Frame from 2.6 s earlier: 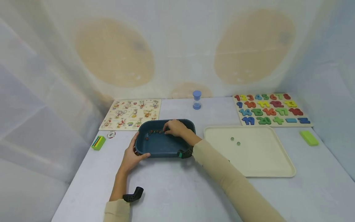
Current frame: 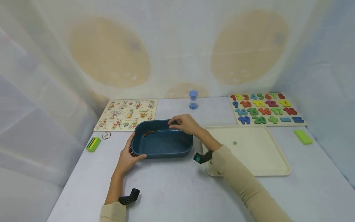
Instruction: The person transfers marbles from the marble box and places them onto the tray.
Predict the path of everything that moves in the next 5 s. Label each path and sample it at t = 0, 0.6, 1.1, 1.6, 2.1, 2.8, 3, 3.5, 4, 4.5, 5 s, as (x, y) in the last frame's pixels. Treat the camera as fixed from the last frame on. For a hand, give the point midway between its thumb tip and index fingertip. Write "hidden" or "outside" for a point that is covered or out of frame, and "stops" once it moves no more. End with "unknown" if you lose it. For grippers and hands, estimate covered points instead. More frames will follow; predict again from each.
amber glass marble: (169, 126) (227, 139) (225, 142) (222, 149) (222, 149) (222, 149) (222, 149) (222, 149) hidden hidden hidden
brownish green glass marble: hidden (156, 131) (156, 131) (156, 131) (156, 133) (200, 128) (222, 133) (228, 142) stops
green glass marble: hidden hidden hidden hidden hidden hidden hidden hidden (153, 131) (153, 132) (162, 128)
right hand: (170, 126) (226, 139) (189, 125) (156, 130) (157, 133) (202, 128) (222, 135) (226, 136) (171, 122) (153, 132) (163, 129)

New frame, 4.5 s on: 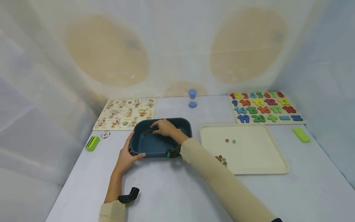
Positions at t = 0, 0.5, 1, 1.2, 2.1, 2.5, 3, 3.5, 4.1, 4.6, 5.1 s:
green glass marble: (152, 131) (161, 127) (223, 132) (231, 139) (232, 149) stops
red glass marble: hidden hidden (150, 131) (150, 131) (150, 131) (150, 131) (150, 131) (163, 126) (231, 136) (234, 142) (234, 142)
right hand: (152, 131) (162, 128) (223, 133) (232, 139) (174, 124) (152, 127) (151, 132) (164, 127) (231, 136) (225, 130) (170, 124)

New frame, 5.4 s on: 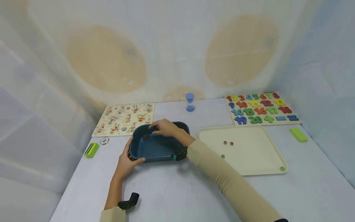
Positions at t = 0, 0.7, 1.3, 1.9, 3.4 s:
olive glass marble: (146, 136) (147, 136) (215, 133) hidden (231, 154)
dark red glass marble: (144, 138) (144, 138) (144, 138) (144, 138) (151, 135)
right hand: (151, 131) (149, 136) (215, 133) (229, 134) (152, 136)

